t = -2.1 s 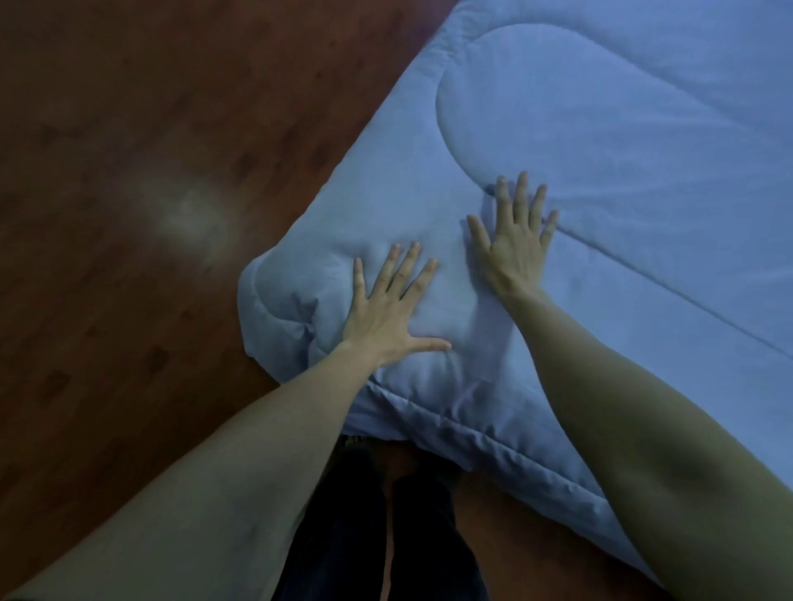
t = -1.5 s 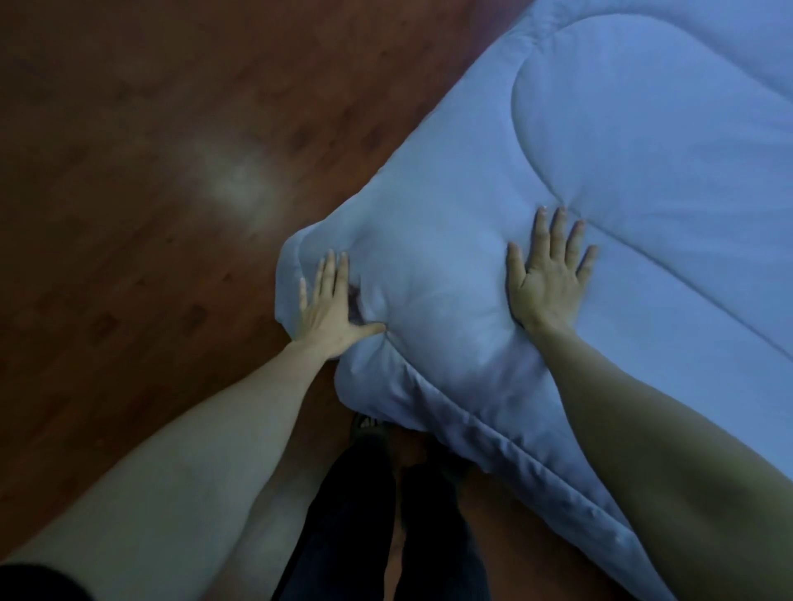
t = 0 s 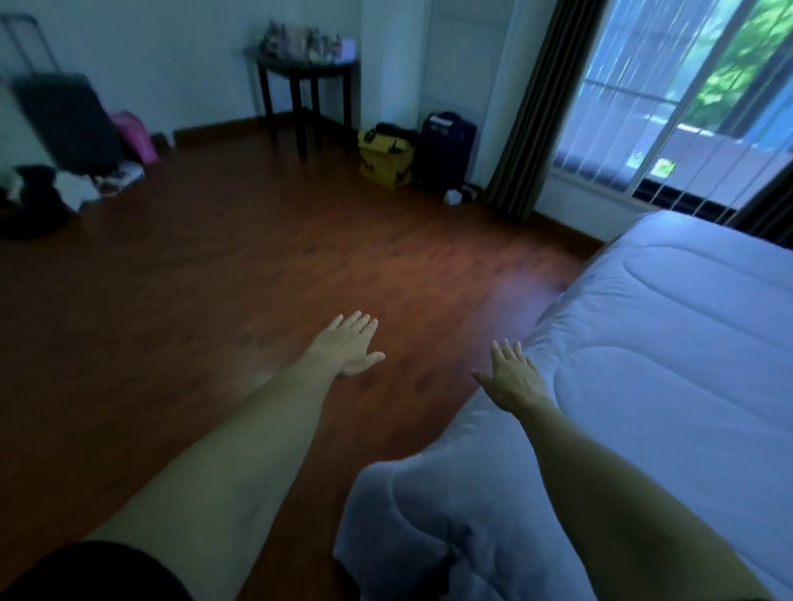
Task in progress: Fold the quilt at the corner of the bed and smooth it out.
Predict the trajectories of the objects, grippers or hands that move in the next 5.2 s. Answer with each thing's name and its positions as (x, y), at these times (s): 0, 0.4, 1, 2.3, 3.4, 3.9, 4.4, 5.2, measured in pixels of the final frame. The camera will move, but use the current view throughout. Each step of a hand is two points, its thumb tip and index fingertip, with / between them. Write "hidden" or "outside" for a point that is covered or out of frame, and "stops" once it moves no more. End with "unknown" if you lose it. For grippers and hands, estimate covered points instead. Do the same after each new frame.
lavender quilt: (644, 397) (644, 397) (644, 397) (644, 397) (644, 397) (644, 397) (759, 212) (739, 228)
right hand: (471, 362)/(494, 333) (428, 282)/(459, 260) (442, 189)/(466, 179) (602, 143)/(625, 140) (677, 196)/(699, 203) (681, 217)/(701, 225) (688, 226)/(701, 234) (693, 228)/(703, 236)

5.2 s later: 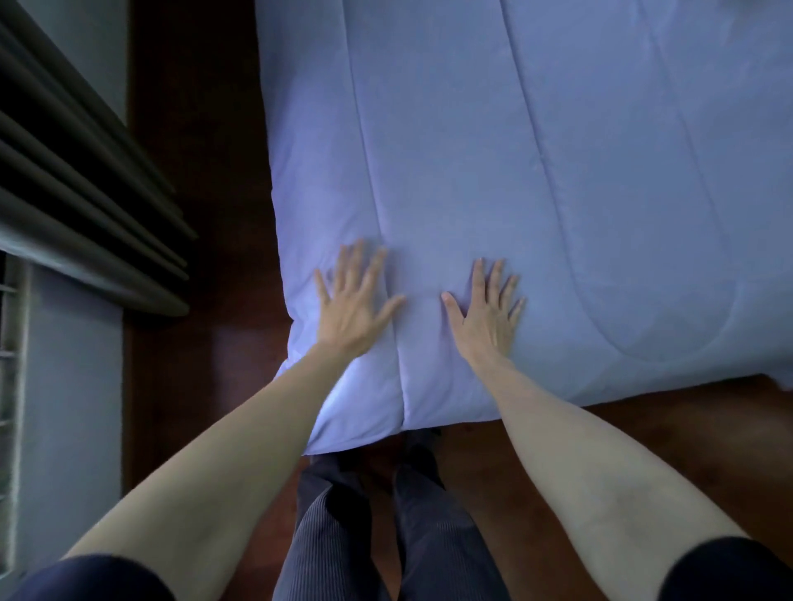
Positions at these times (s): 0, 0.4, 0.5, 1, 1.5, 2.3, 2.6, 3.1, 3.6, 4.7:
lavender quilt: (533, 198) (510, 231) (512, 237) (514, 242) (510, 233) (478, 191) (457, 182) (504, 91) outside outside
left hand: (406, 309)/(384, 258) (425, 370)/(396, 282) (425, 370)/(395, 283) (425, 368)/(394, 284) (416, 359)/(382, 294) (370, 229)/(369, 188) (348, 220)/(355, 176) (332, 179)/(351, 143) outside outside
right hand: (449, 296)/(486, 265) (502, 311)/(541, 304) (514, 314)/(553, 317) (543, 328)/(581, 351) (481, 279)/(518, 263) (475, 281)/(514, 279) (421, 285)/(465, 298) (392, 253)/(444, 276) outside outside

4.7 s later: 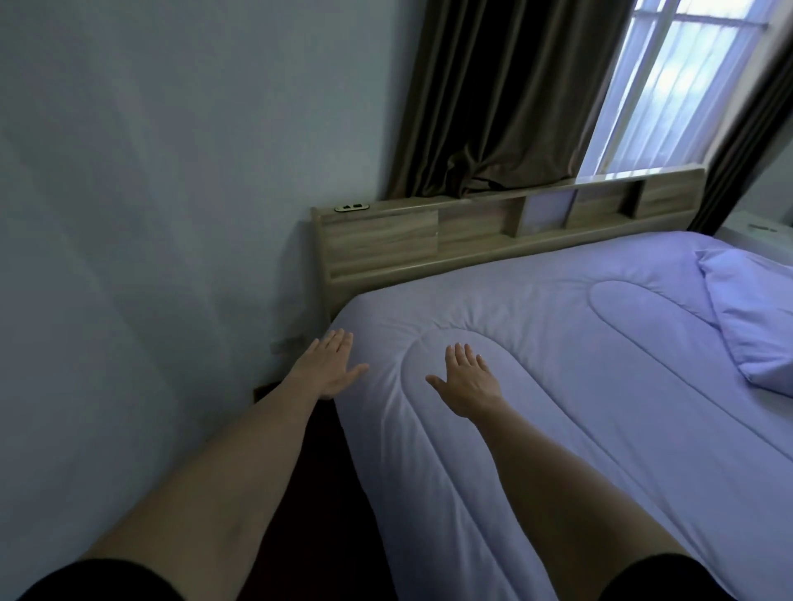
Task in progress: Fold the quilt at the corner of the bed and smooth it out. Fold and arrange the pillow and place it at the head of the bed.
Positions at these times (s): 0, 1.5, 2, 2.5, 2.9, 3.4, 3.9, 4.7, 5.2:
lavender quilt: (595, 397) (502, 331) (507, 357) (482, 361) (459, 366) (473, 389) (476, 400) (479, 419) (561, 397)
left hand: (365, 363)/(347, 330) (365, 281)/(385, 276) (368, 291)/(377, 287) (380, 330)/(405, 312) (354, 344)/(395, 318) (403, 392)/(441, 371) (381, 425)/(428, 401) (392, 453)/(443, 444) (444, 454)/(493, 455)
right hand: (430, 372)/(453, 342) (399, 333)/(428, 335) (395, 353)/(432, 358) (387, 346)/(428, 356) (361, 380)/(406, 375) (424, 409)/(456, 427) (410, 444)/(453, 465) (432, 499)/(434, 568) (414, 565)/outside

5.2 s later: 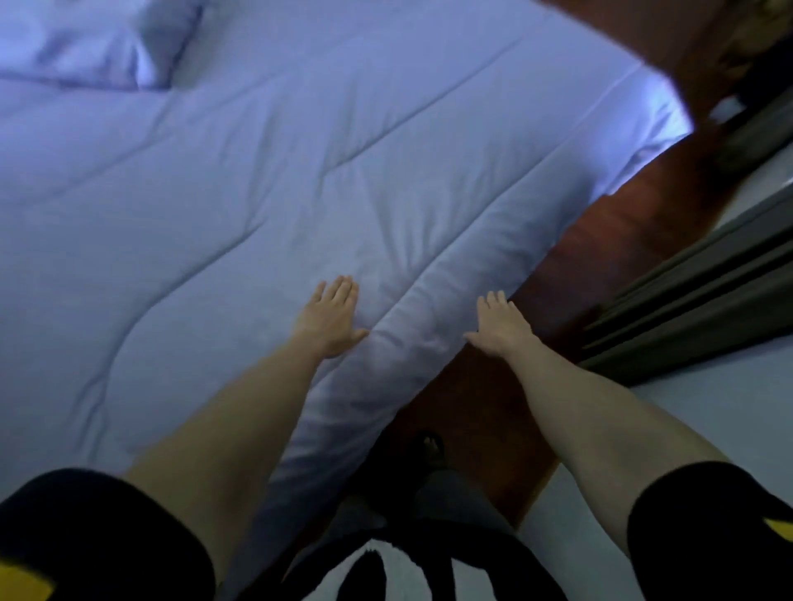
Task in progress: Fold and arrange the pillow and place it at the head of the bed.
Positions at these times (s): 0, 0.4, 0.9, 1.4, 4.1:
left hand: (369, 325)/(352, 277) (499, 143)/(492, 93) (685, 10)/outside outside outside
right hand: (463, 329)/(486, 291) (590, 192)/(629, 159) (761, 60)/outside outside outside

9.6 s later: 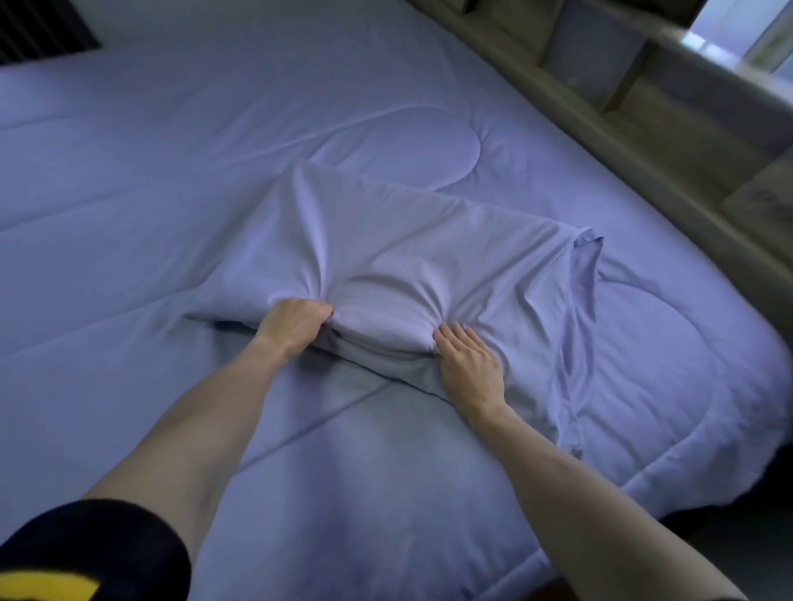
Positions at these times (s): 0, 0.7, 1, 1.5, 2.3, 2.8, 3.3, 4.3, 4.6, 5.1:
lavender pillow: (409, 291) (487, 360) (514, 383) (486, 378) (472, 366) (472, 369) (477, 370) (478, 367) (486, 364) (470, 356)
left hand: (313, 316)/(319, 319) (427, 458)/(421, 449) (496, 484)/(472, 475) (429, 430)/(380, 398) (391, 360)/(345, 334) (408, 353)/(367, 323) (410, 380)/(366, 351) (518, 358)/(476, 318) (455, 299)/(417, 267) (394, 295)/(360, 293)
right hand: (452, 357)/(439, 340) (569, 411)/(552, 388) (555, 393)/(542, 356) (512, 358)/(508, 317) (497, 289)/(503, 254) (465, 318)/(463, 278) (452, 366)/(441, 322) (542, 313)/(536, 273) (504, 268)/(505, 228) (464, 271)/(464, 241)

